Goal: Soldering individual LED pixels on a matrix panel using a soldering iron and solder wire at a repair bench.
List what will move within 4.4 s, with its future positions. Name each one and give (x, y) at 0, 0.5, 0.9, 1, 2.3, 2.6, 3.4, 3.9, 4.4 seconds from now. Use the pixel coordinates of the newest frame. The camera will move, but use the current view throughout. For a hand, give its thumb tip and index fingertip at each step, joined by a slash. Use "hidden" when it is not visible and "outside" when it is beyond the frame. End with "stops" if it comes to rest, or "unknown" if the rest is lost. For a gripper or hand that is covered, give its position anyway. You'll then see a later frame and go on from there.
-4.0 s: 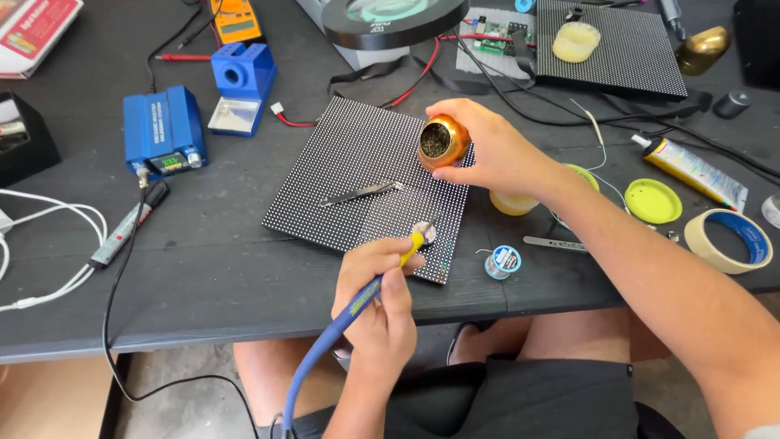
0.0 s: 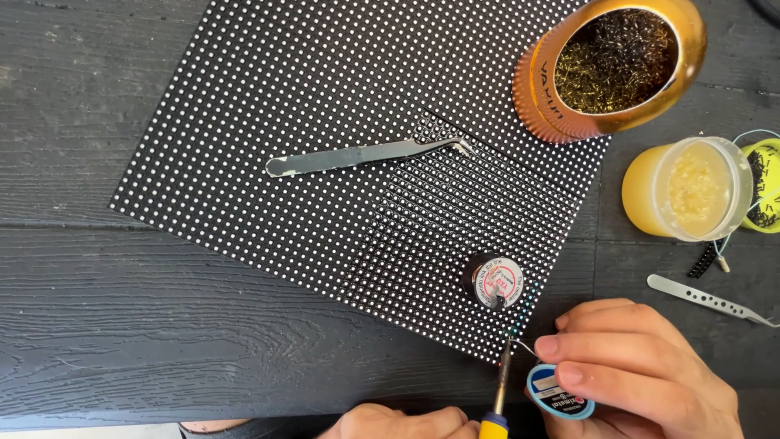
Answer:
right hand: (543, 402)/(561, 370) (547, 405)/(565, 370) (546, 401)/(566, 372) (547, 407)/(570, 371) (544, 407)/(563, 372) (546, 410)/(564, 372) (546, 416)/(567, 374) (546, 415)/(562, 376) (552, 418)/(569, 374)

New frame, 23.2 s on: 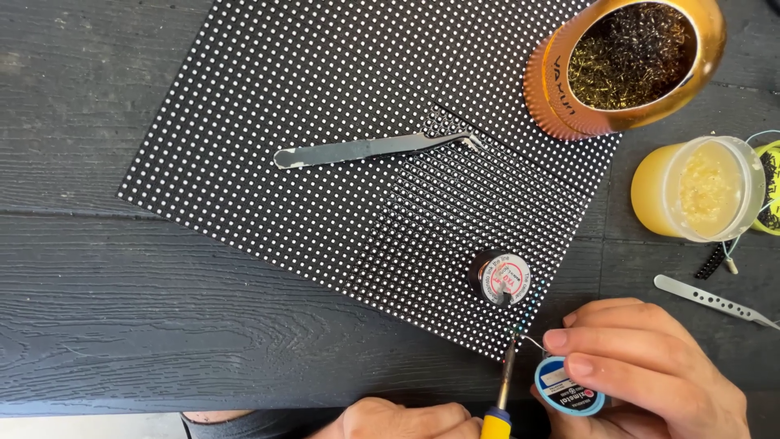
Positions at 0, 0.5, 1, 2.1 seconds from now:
left hand: (449, 434)/outside (450, 433)/(462, 424) (460, 435)/(452, 437) (458, 433)/(445, 421)

